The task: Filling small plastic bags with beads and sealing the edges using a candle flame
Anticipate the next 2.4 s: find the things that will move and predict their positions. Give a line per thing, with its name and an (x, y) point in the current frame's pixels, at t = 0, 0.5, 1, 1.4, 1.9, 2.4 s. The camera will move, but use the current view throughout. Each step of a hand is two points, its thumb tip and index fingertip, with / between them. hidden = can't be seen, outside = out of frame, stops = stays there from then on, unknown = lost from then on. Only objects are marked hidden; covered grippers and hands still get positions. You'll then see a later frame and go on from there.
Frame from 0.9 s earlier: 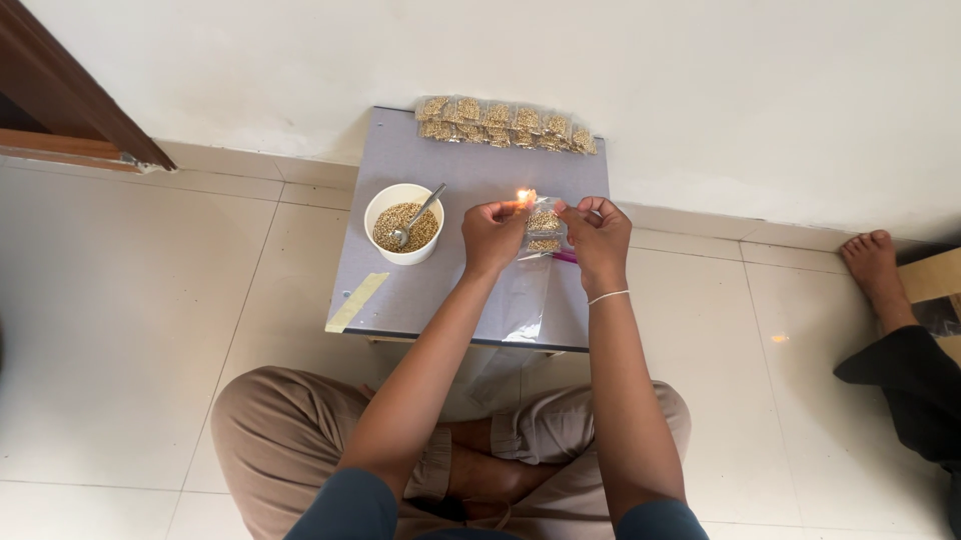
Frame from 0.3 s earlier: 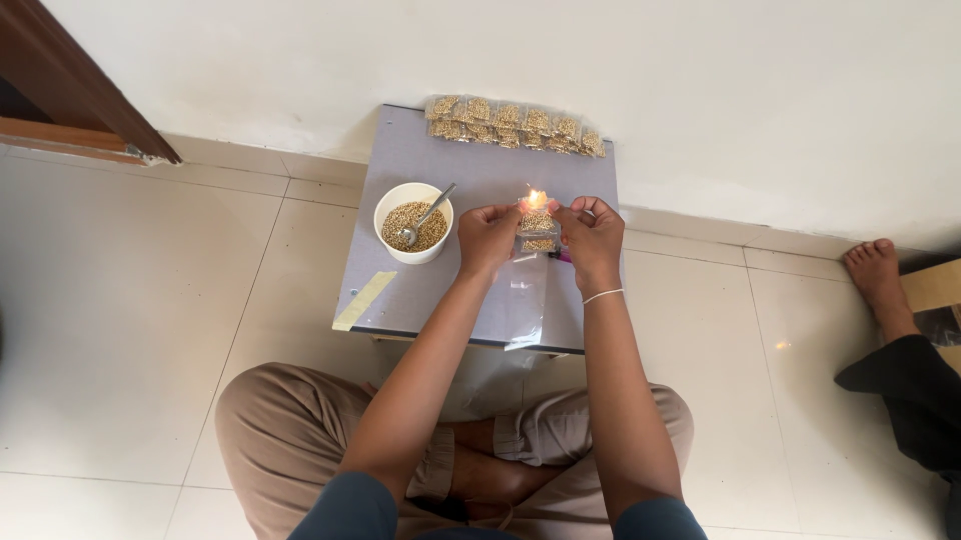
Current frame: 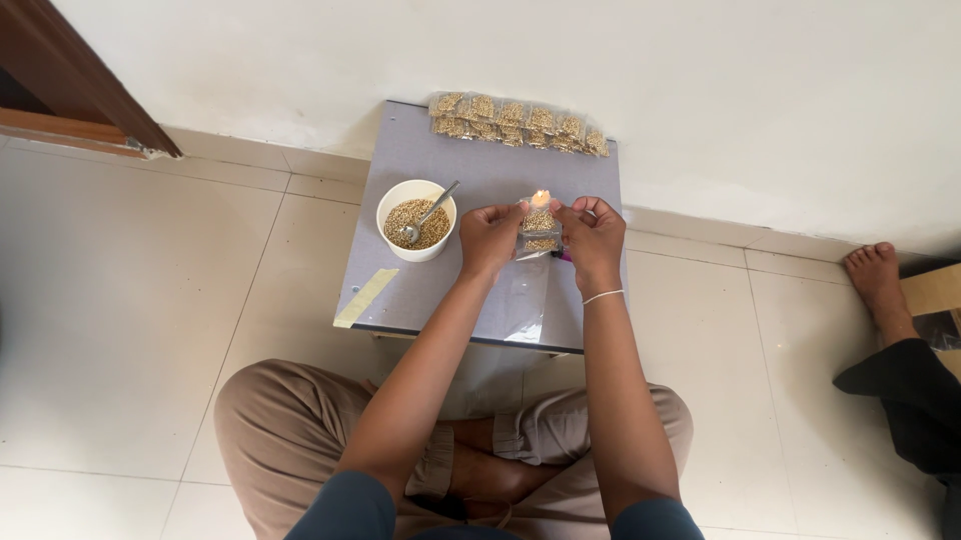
clear plastic bag strip with beads: (539, 233) (553, 232) (540, 238) (552, 287) (580, 351) (595, 416)
left hand: (524, 207)/(523, 213) (540, 204)/(537, 210) (523, 218)/(523, 218) (542, 265)/(541, 257) (578, 340)/(563, 307) (595, 416)/(577, 395)
right hand: (553, 205)/(570, 210) (570, 208)/(587, 214) (556, 216)/(568, 210) (572, 279)/(577, 249) (598, 332)/(600, 318) (618, 386)/(623, 375)

